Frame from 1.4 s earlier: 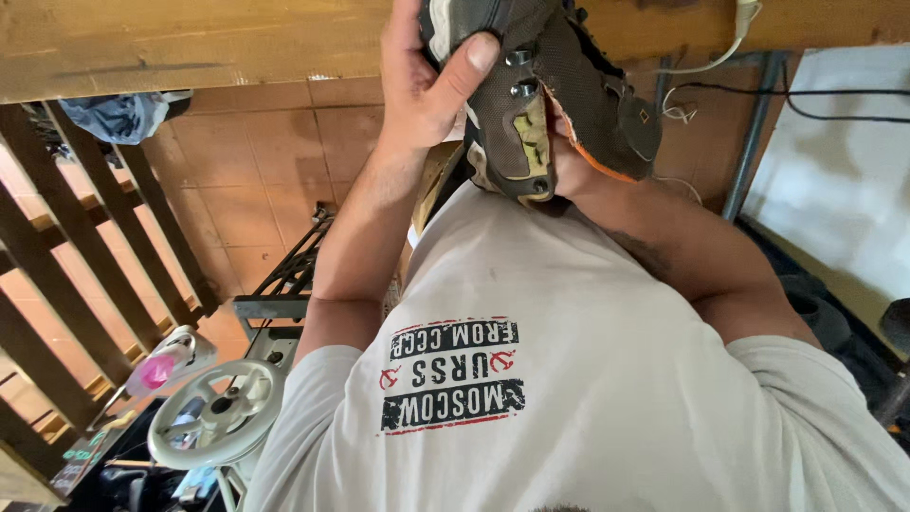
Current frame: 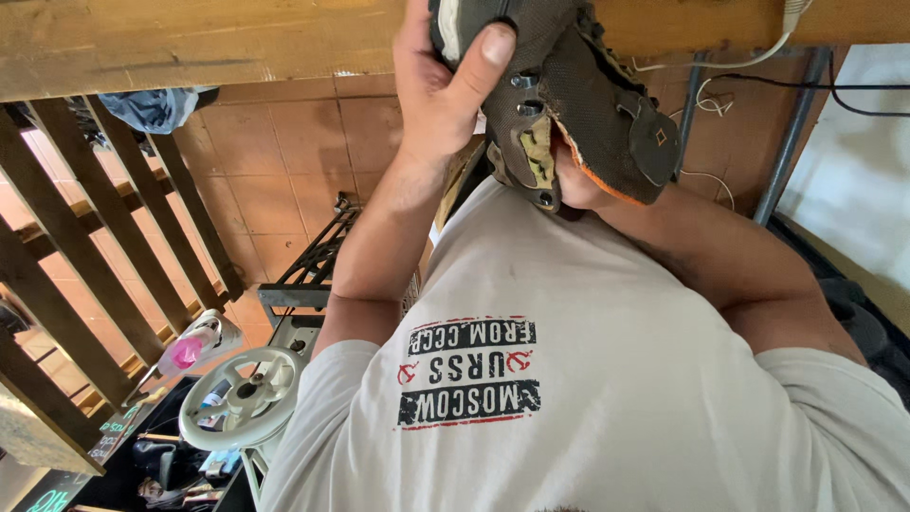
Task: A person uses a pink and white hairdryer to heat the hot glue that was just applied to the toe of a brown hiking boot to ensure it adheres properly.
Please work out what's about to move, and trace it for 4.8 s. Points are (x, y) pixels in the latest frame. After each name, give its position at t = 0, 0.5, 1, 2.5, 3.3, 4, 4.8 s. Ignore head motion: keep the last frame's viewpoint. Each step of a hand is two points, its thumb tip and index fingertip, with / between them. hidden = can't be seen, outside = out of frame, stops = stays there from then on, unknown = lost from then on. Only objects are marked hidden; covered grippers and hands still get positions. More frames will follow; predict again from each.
brown hiking boot: (552, 85) (552, 88) (544, 84) (503, 65) (468, 107) (516, 2) (791, 177)
left hand: (498, 45)/(477, 3) (487, 63)/(487, 4) (487, 52)/(488, 16) (375, 22)/outside (395, 57)/(472, 31) outside (358, 3)/outside
right hand: (541, 105)/(513, 48) (535, 102)/(525, 46) (522, 64)/(483, 24) (496, 112)/(475, 88) (553, 190)/(561, 99) (576, 68)/outside (681, 47)/outside

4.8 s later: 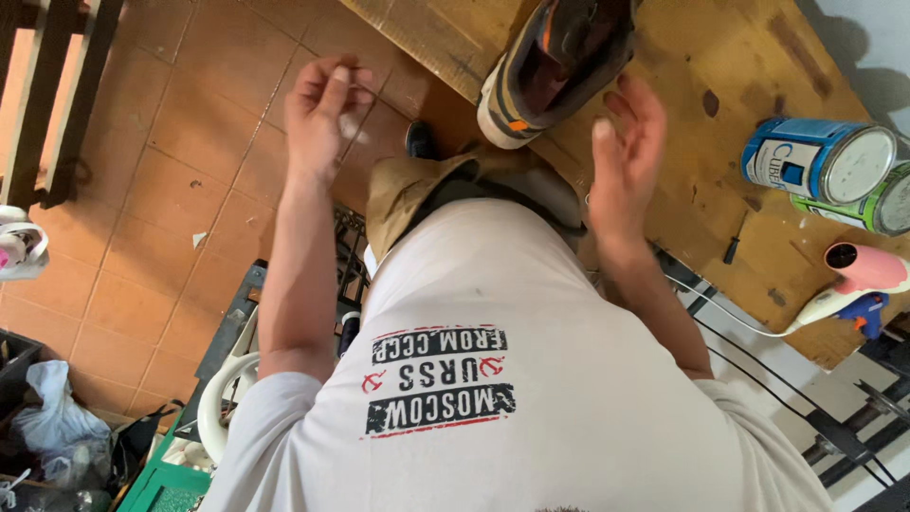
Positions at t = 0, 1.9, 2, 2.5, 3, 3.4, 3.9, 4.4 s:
brown hiking boot: hidden hidden hidden hidden hidden (451, 130) (512, 185) (490, 192)
left hand: (345, 77)/(354, 69) (496, 215)/(476, 208) (439, 184)/(426, 185) unknown
right hand: (602, 130)/(628, 103) (555, 224)/(566, 210) (570, 206)/(580, 195) (574, 182)/(577, 160) (512, 146)/(497, 118) (501, 150)/(496, 89) (560, 191)/(526, 161) (564, 218)/(509, 204)

